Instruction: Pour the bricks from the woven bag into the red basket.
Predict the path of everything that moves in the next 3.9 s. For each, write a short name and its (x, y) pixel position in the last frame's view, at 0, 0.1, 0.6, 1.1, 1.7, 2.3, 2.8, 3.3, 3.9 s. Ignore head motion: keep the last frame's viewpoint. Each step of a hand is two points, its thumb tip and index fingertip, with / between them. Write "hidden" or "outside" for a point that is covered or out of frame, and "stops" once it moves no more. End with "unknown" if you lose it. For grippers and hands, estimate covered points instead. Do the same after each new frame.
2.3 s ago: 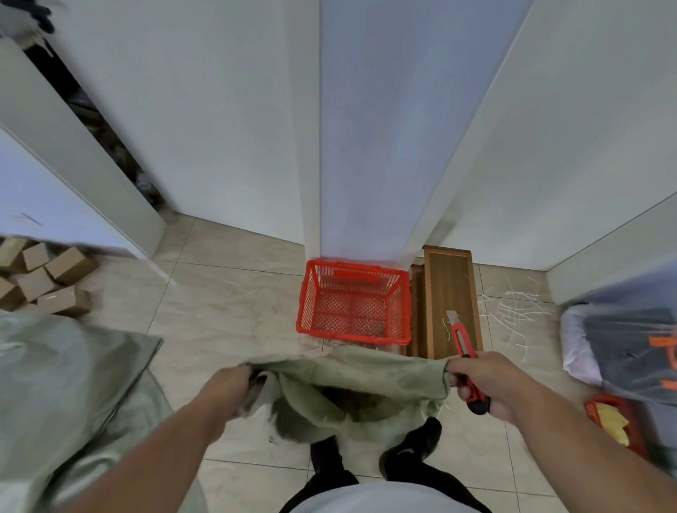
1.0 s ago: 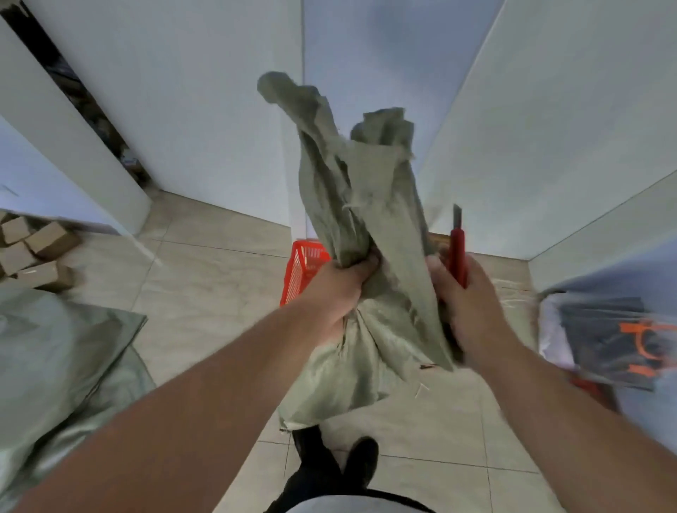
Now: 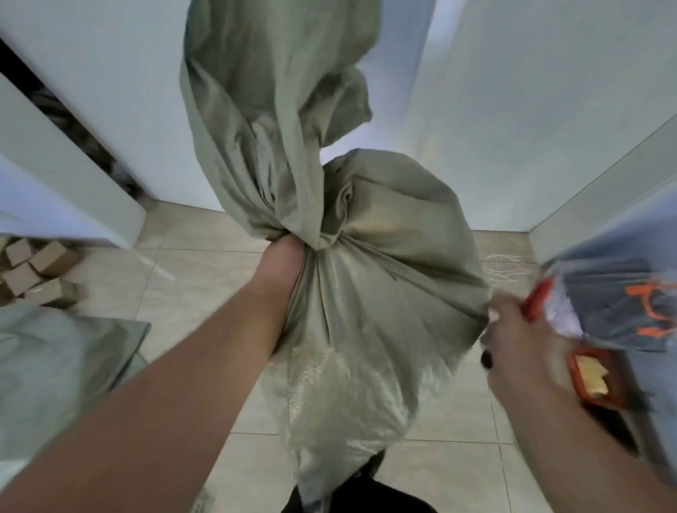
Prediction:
green woven bag: (344, 286) (351, 281) (378, 320) (372, 262) (347, 205) (340, 215) (338, 208) (338, 184) (330, 163)
red utility knife: (529, 309) (496, 341) (456, 297) (423, 260) (365, 213) (380, 242) (401, 223) (373, 173) (349, 123)
left hand: (304, 238)/(311, 238) (322, 226)/(324, 232) (332, 265)/(340, 268) (332, 243)/(332, 256) (281, 240)/(282, 236) (308, 187)/(312, 188) (280, 179)/(280, 179) (331, 206)/(344, 202) (314, 169)/(309, 175)
right hand: (493, 290)/(489, 298) (481, 324)/(460, 343) (444, 335)/(429, 338) (409, 253)/(408, 258) (351, 208)/(348, 213) (358, 253)/(373, 240) (395, 227)/(399, 230) (348, 176)/(349, 179) (326, 135)/(329, 140)

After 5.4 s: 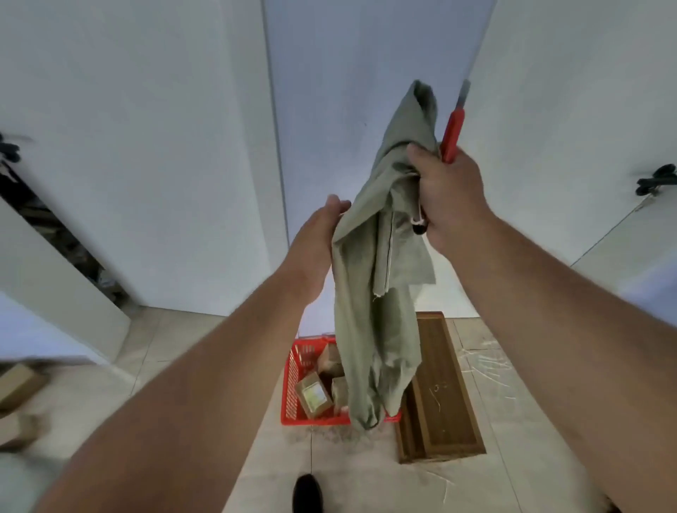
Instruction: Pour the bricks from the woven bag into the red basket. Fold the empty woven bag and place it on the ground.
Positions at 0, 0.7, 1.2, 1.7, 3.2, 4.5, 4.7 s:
green woven bag: (379, 264) (391, 329) (503, 428) outside outside outside outside
red utility knife: (450, 143) (436, 238) (594, 374) outside (526, 465) outside outside
left hand: (332, 193)/(364, 211) (407, 272)/(383, 211) (458, 266)/(468, 243) (428, 310)/(410, 297) (335, 491)/outside outside outside
right hand: (405, 148)/(403, 154) (413, 206)/(390, 231) (544, 395)/(539, 370) (603, 452)/(673, 506) (466, 469)/(466, 468) outside outside

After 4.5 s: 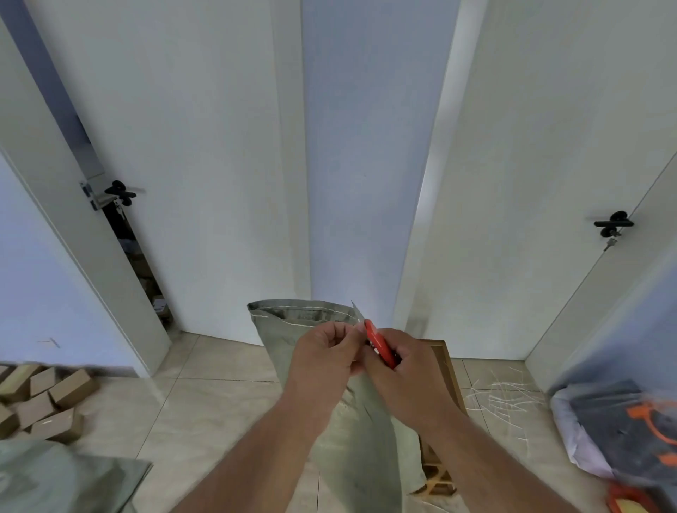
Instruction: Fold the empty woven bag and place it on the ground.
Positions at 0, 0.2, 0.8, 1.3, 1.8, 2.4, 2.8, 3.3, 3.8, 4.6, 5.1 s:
green woven bag: (354, 418) (356, 420) (352, 402) (384, 404) (360, 396) (372, 370) (387, 357) (367, 272) (400, 373) (405, 395) (408, 408)
red utility knife: (378, 343) (404, 333) (427, 330) (479, 323) (514, 311) (549, 278) (577, 253) (532, 278) (496, 298) (514, 316) (518, 307)
left hand: (365, 323)/(371, 343) (367, 326)/(383, 331) (278, 314)/(264, 326) (280, 323)/(276, 322) (302, 270)/(293, 254) (311, 348)/(298, 365) (325, 369)/(317, 380) (296, 280)/(322, 288) (315, 326)/(331, 335) (340, 328)/(344, 333) (326, 299)/(323, 299)
right hand: (360, 340)/(364, 364) (377, 329)/(373, 340) (402, 328)/(410, 352) (455, 322)/(463, 347) (491, 306)/(492, 329) (523, 275)/(519, 292) (540, 245)/(534, 263) (454, 298)/(429, 303) (469, 317)/(462, 328) (472, 315)/(473, 327) (479, 312)/(485, 283)

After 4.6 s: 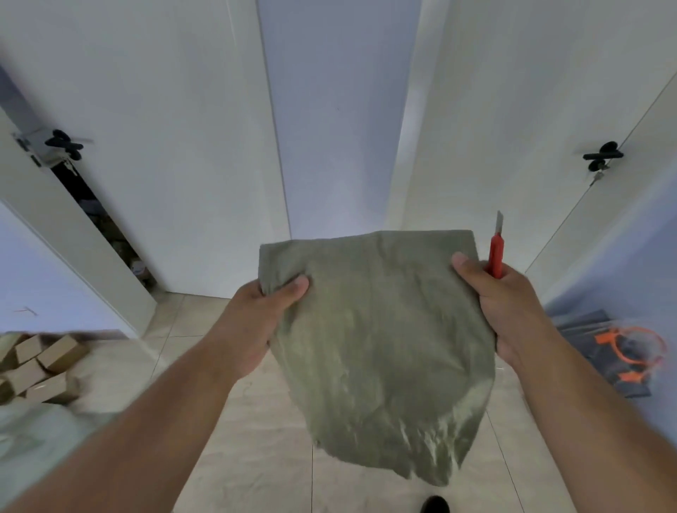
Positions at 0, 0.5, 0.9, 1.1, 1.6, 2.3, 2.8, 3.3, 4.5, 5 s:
green woven bag: (381, 344) (385, 356) (384, 316) (385, 310) (391, 276) (364, 292) (369, 283) (381, 330) (395, 382) (378, 266)
red utility knife: (496, 256) (501, 247) (518, 224) (506, 219) (603, 155) (495, 254) (497, 263) (512, 229) (429, 229) (473, 407)
left hand: (309, 281)/(315, 285) (294, 250)/(291, 250) (316, 228)/(303, 186) (305, 232)/(313, 225) (329, 235)/(326, 202) (300, 218)/(301, 222) (298, 247)/(303, 238) (279, 259)/(279, 251) (385, 330)/(386, 313) (337, 265)/(332, 250)
right hand: (452, 257)/(453, 270) (460, 254)/(467, 223) (484, 247)/(485, 222) (477, 265)/(485, 236) (543, 145)/(538, 158) (444, 257)/(444, 244) (453, 277)/(451, 247) (479, 237)/(472, 256) (400, 260)/(393, 260) (451, 351)/(445, 379)

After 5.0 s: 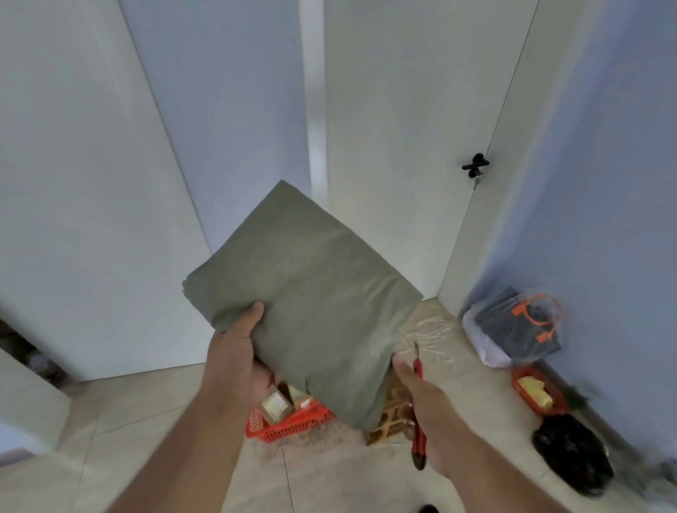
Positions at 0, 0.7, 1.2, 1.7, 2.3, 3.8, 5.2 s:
green woven bag: (309, 296) (447, 381) outside outside outside outside outside
red utility knife: (419, 402) (658, 409) outside outside outside outside outside
left hand: (268, 304)/(262, 291) (368, 378)/(396, 386) outside outside outside outside outside
right hand: (389, 357)/(392, 384) (591, 422)/(570, 389) outside outside outside outside outside

